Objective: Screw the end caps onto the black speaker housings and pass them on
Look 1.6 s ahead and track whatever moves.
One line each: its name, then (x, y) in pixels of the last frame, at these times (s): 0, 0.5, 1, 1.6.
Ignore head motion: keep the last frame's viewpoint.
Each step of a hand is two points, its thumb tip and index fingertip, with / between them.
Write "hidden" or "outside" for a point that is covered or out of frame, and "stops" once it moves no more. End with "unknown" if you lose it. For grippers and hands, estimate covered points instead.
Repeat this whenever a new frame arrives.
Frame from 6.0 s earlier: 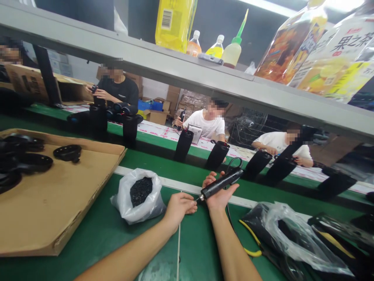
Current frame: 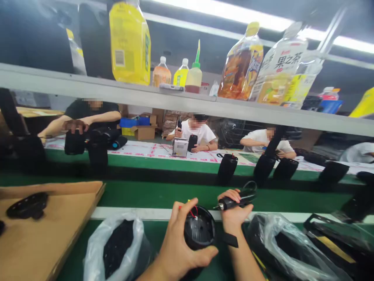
black electric screwdriver: (234, 202) (238, 194) (246, 175) (234, 174)
left hand: (209, 249)/(195, 203) (211, 262)/(199, 208) (211, 270)/(199, 223) (211, 266)/(199, 223)

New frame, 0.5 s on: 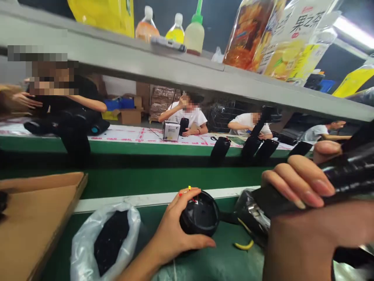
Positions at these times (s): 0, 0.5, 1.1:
black electric screwdriver: (236, 178) (261, 161) (246, 161)
left hand: (216, 249)/(200, 196) (218, 256)/(200, 211) (217, 252)/(201, 211)

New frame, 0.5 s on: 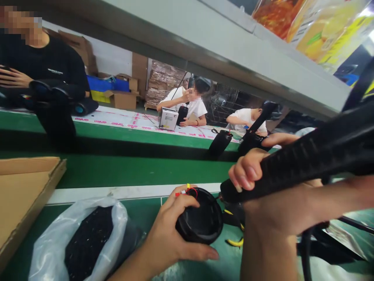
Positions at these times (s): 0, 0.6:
black electric screwdriver: (304, 160) (277, 158)
right hand: outside/(264, 144) outside/(243, 150)

